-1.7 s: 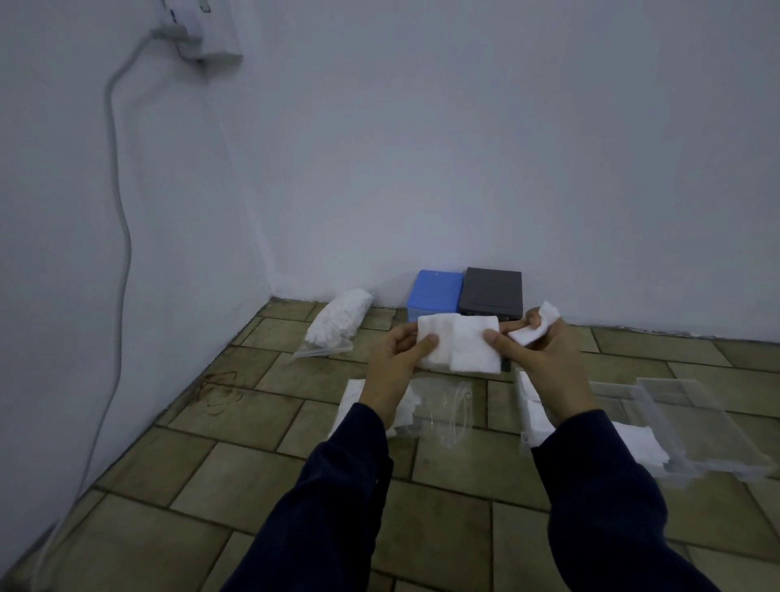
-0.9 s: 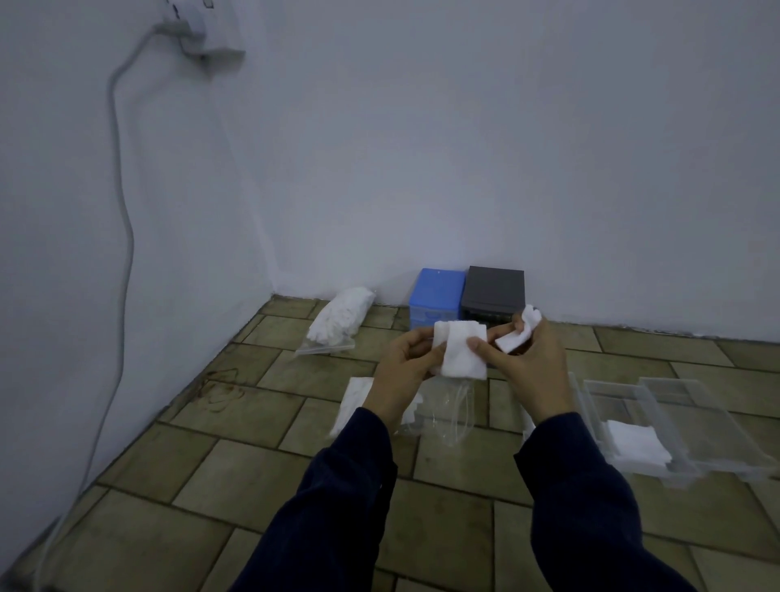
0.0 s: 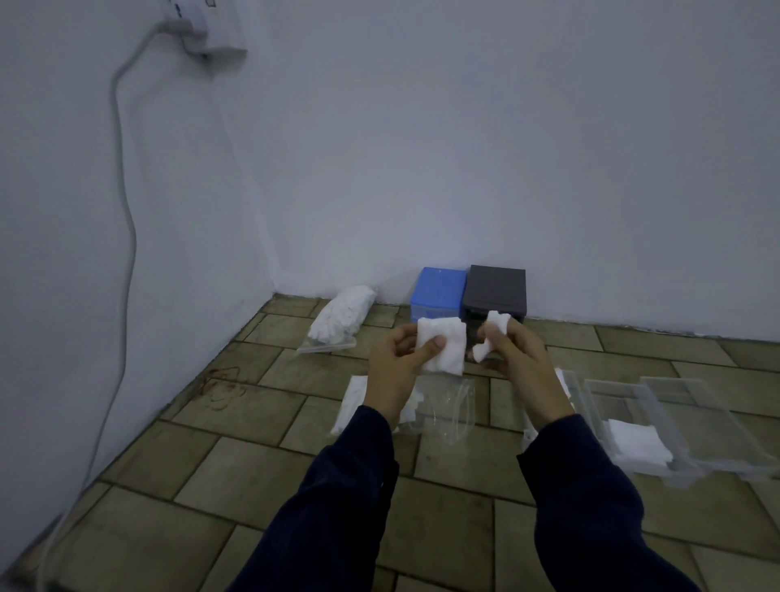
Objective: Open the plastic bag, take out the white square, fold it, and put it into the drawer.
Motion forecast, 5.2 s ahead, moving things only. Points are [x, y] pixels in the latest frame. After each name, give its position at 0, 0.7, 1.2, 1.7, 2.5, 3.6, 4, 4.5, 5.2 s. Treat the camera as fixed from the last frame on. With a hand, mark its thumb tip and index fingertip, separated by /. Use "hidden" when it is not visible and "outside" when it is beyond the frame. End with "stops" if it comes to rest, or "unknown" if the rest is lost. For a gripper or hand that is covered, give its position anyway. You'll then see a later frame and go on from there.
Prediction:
stack of white squares: [441, 344] [462, 346] [476, 341] [479, 334] [545, 332] [617, 400] stops
left hand: [440, 339]/[433, 328] [449, 338]/[449, 328] [454, 323]/[467, 319] [482, 329]/[478, 314] [529, 354]/[523, 328] [596, 397]/[609, 384] [578, 377]/[595, 372] [571, 379]/[586, 374] [553, 375]/[573, 371]
right hand: [486, 325]/[472, 337] [466, 341]/[461, 339] [470, 329]/[496, 329] [474, 330]/[494, 330] [539, 352]/[558, 315] [620, 393]/[632, 385] [601, 401]/[606, 366] [590, 393]/[597, 373] [595, 426]/[601, 378]

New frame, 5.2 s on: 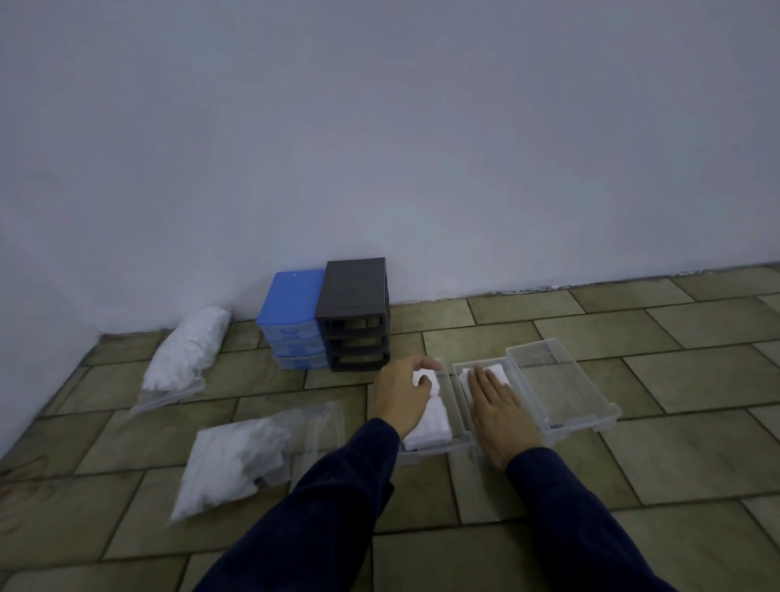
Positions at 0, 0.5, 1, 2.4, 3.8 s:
clear plastic bag of white squares: [252, 458] [252, 458] [282, 437] [257, 375] [283, 375]
left hand: [420, 375]/[439, 365] [363, 379]/[382, 371] [232, 432]/[237, 416] [178, 352]/[174, 345] [208, 357]/[218, 359]
right hand: [471, 412]/[470, 360] [413, 393]/[401, 369] [320, 434]/[313, 425] [290, 435]/[285, 380] [286, 412]/[293, 379]

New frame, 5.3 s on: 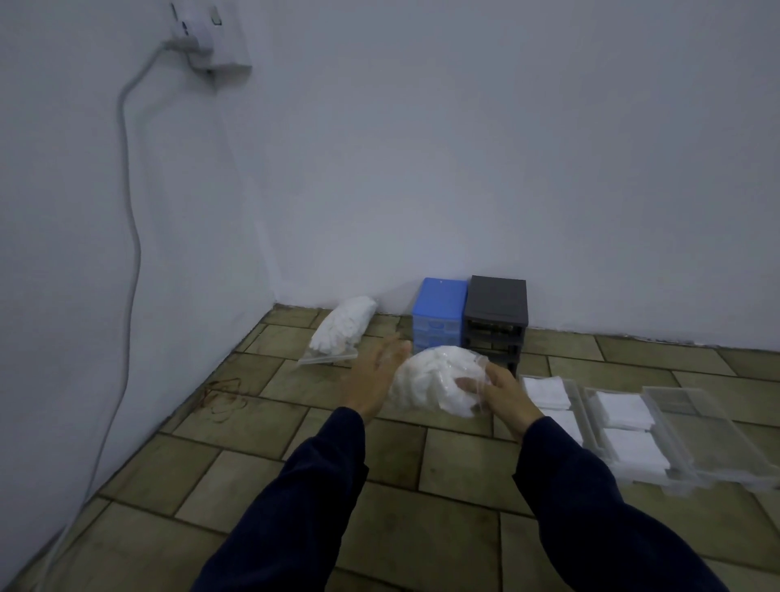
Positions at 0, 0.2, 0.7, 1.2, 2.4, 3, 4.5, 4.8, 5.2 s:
clear plastic bag of white squares: [433, 381] [441, 387] [437, 406] [440, 416] [439, 418] [433, 419] [427, 414] stops
loose bunch of white squares: hidden hidden hidden [456, 388] [464, 398] [470, 395] [492, 361] stops
left hand: [410, 342]/[405, 340] [451, 384]/[422, 361] [442, 390]/[434, 372] [442, 388]/[440, 379] [462, 415]/[443, 387] [441, 407]/[430, 388] [438, 382]/[421, 360] [464, 353]/[456, 343] [455, 346]/[461, 341]
right hand: [455, 379]/[451, 367] [448, 381]/[446, 373] [454, 389]/[445, 388] [461, 394]/[455, 389] [463, 382]/[450, 379] [460, 385]/[458, 381] [494, 353]/[484, 342] [488, 352]/[481, 339] [486, 360]/[477, 342]

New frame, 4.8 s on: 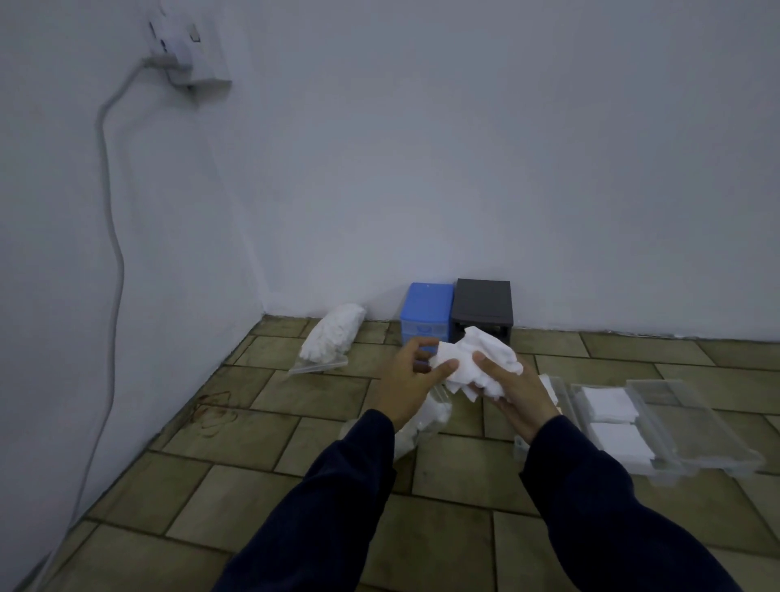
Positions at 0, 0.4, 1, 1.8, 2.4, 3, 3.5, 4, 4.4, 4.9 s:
loose bunch of white squares: [478, 361] [477, 364] [482, 362] [470, 362] [482, 354] [458, 365] [451, 365] [481, 368] [477, 371] [473, 364]
thin stack of white squares: hidden hidden [406, 354] [413, 360] [422, 356] [417, 360] [417, 359] [414, 357] [421, 358] [423, 367]
left hand: [451, 355]/[443, 345] [442, 348]/[447, 343] [399, 352]/[394, 340] [425, 366]/[439, 343] [408, 367]/[414, 323] [416, 355]/[418, 336] [419, 348]/[432, 341] [400, 345]/[403, 341] [407, 346]/[409, 345] [427, 357]/[432, 349]
right hand: [474, 353]/[468, 340] [472, 360]/[463, 343] [480, 358]/[472, 343] [467, 361]/[459, 342] [478, 352]/[475, 329] [447, 366]/[447, 348] [427, 374]/[440, 357] [463, 367]/[464, 359] [453, 367]/[454, 359] [441, 372]/[450, 363]

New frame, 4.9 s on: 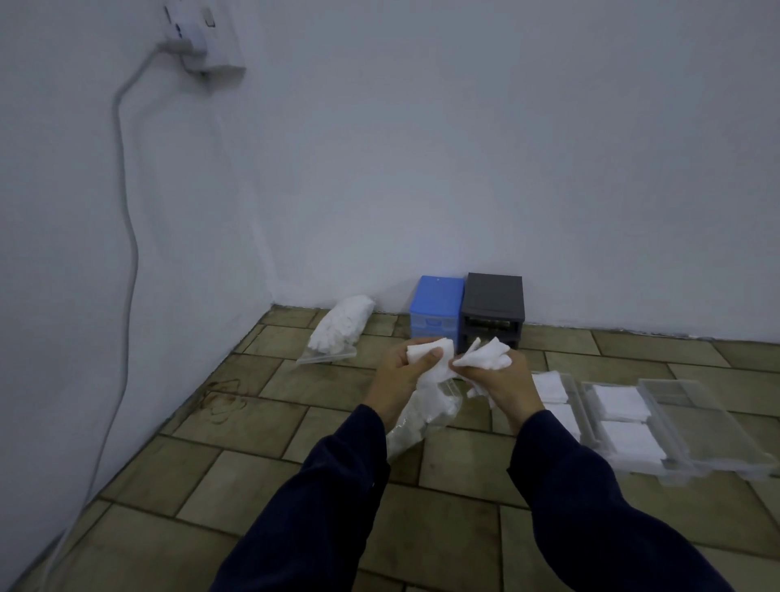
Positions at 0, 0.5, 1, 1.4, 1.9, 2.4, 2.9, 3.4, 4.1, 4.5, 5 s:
loose bunch of white squares: [484, 359] [484, 360] [470, 370] [477, 378] [482, 376] [480, 382] [480, 384] [480, 376] [481, 372] [488, 359] [491, 368]
thin stack of white squares: [433, 360] [411, 362] [431, 352] [443, 352] [445, 361] [443, 364] [443, 363] [439, 352] [441, 353] [443, 362] [437, 363]
left hand: [438, 350]/[443, 342] [401, 357]/[402, 335] [455, 346]/[454, 345] [439, 351]/[442, 349] [436, 337]/[450, 360] [433, 351]/[441, 361] [430, 349]/[444, 358] [419, 341]/[431, 343] [443, 349]/[444, 358] [453, 361]/[448, 358] [427, 370]/[418, 336]
right hand: [450, 366]/[460, 356] [475, 346]/[466, 347] [442, 367]/[443, 374] [453, 359]/[447, 376] [465, 359]/[465, 371] [447, 369]/[459, 381] [450, 371]/[455, 377] [448, 358]/[459, 372] [446, 358]/[455, 366] [451, 354]/[456, 352] [459, 352]/[460, 360]

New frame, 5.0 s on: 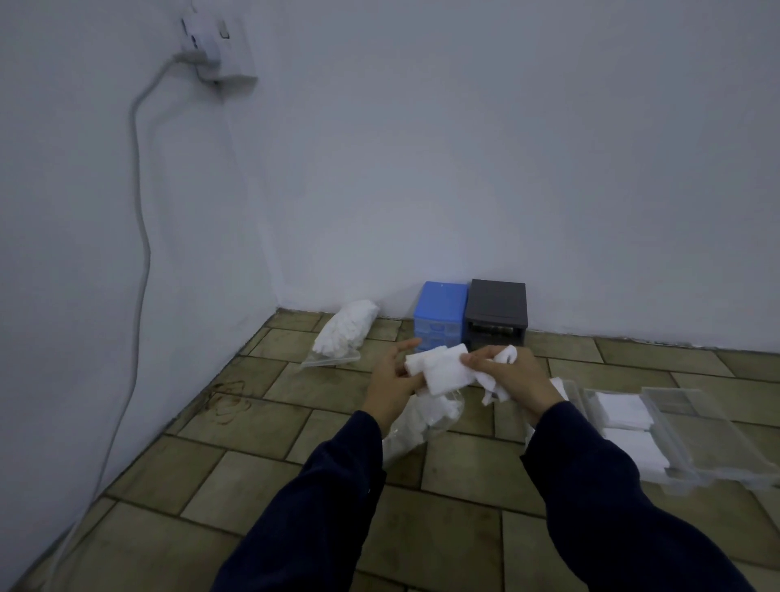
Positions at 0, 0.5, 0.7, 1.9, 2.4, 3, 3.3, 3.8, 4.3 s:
left hand: [430, 374]/[422, 340] [435, 377]/[436, 345] [441, 357]/[441, 342] [433, 359]/[435, 345] [426, 359]/[419, 339] [440, 351]/[448, 357] [450, 364]/[445, 358] [439, 356]/[442, 355] [431, 358]/[447, 340]

